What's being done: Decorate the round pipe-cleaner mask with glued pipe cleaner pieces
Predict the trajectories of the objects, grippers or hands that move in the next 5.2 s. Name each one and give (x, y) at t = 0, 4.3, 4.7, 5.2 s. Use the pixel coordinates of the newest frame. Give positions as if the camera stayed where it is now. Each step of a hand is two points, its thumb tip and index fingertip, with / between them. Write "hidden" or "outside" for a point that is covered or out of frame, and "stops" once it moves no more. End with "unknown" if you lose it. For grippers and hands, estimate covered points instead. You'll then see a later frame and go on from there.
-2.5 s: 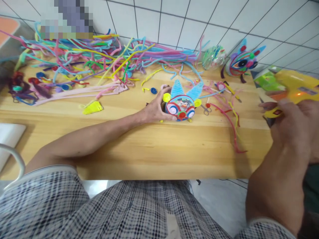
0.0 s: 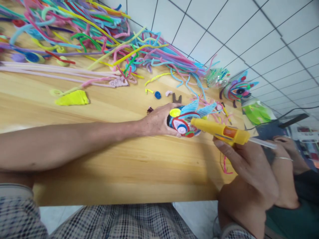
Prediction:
left hand: (182, 138)/(184, 108) (181, 139)/(177, 115) stops
right hand: (214, 139)/(213, 142) (221, 138)/(224, 149) (219, 139)/(224, 150) (219, 140)/(220, 148)

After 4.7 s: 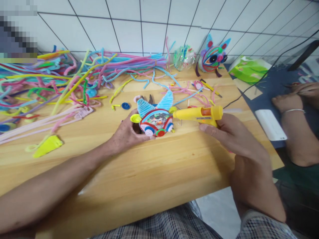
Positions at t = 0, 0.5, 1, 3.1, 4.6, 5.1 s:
yellow hot glue gun: (200, 114) (201, 113) (201, 114) hidden hidden (242, 107)
long hot-pink pipe cleaner: hidden hidden hidden (221, 128) (193, 109) (172, 113)
left hand: (158, 141)/(150, 116) (159, 140)/(149, 118) (158, 140)/(149, 117) (158, 138)/(148, 114) (159, 137)/(153, 107) (159, 139)/(154, 104)

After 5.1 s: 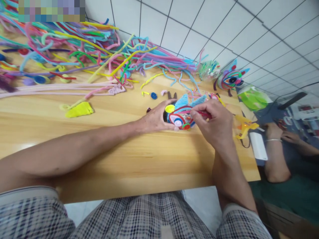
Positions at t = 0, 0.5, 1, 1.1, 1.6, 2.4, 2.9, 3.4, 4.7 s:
long hot-pink pipe cleaner: (203, 114) (201, 113) (201, 113) (201, 114) (201, 115) (206, 121) (203, 121) (203, 122) (193, 118)
left hand: (181, 132)/(179, 102) (181, 130)/(178, 104) (180, 127)/(179, 101) (179, 128)/(179, 102) (180, 115)/(181, 103) (178, 114)/(179, 104) stops
right hand: (192, 110)/(190, 115) (192, 110)/(189, 115) (191, 110)/(188, 115) (190, 110)/(188, 115) (189, 111)/(187, 116) (196, 116)/(190, 117) (198, 117)/(188, 116) (195, 118)/(187, 117) (191, 121)/(183, 112)

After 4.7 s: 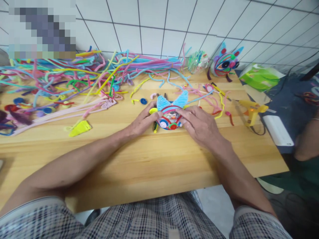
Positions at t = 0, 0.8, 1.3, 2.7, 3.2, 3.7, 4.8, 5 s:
long hot-pink pipe cleaner: (183, 114) (181, 112) (182, 112) (185, 118) (189, 119) (198, 116) (191, 119) (190, 119)
left hand: (164, 114)/(167, 105) (171, 109)/(169, 90) (174, 111)/(170, 108) (181, 117)/(170, 114) (179, 116)/(175, 115) (175, 117)/(182, 102) (174, 120)/(178, 101) (172, 119)/(177, 100)
right hand: (183, 118)/(173, 110) (179, 118)/(170, 112) (182, 116)/(173, 114) (183, 116)/(175, 117) (184, 117)/(181, 118) (188, 114)/(185, 115) (182, 118)/(185, 120) (181, 118)/(184, 120)

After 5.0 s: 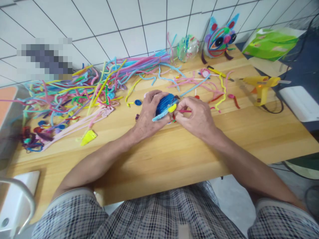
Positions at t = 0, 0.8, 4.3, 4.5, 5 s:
long hot-pink pipe cleaner: (184, 111) (179, 116) (202, 98) (207, 99) (207, 100)
left hand: (168, 115)/(168, 95) (168, 113)/(163, 94) (165, 107)/(160, 99) (165, 108)/(161, 98) (167, 109)/(164, 97)
right hand: (176, 112)/(178, 114) (175, 110)/(173, 114) (258, 134)/(255, 127) (256, 131)/(255, 122) (249, 132)/(248, 125)

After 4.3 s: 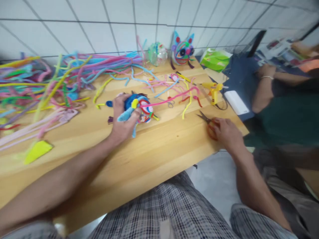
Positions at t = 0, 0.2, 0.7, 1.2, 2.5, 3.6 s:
long hot-pink pipe cleaner: (173, 98) (178, 99) (178, 100) (178, 101) (181, 102) (176, 100)
red-handled scissors: (209, 123) (210, 123) (207, 123) (209, 123) (158, 128) (156, 125)
left hand: (141, 107)/(136, 100) (141, 108)/(137, 98) (143, 109)/(140, 98) (143, 110)/(138, 96) (145, 114)/(138, 97) (145, 115)/(136, 97)
right hand: (216, 126)/(214, 121) (215, 124)/(214, 117) (210, 125)/(210, 120) (210, 128)/(207, 124) (156, 132)/(155, 129) (156, 130)/(154, 120)

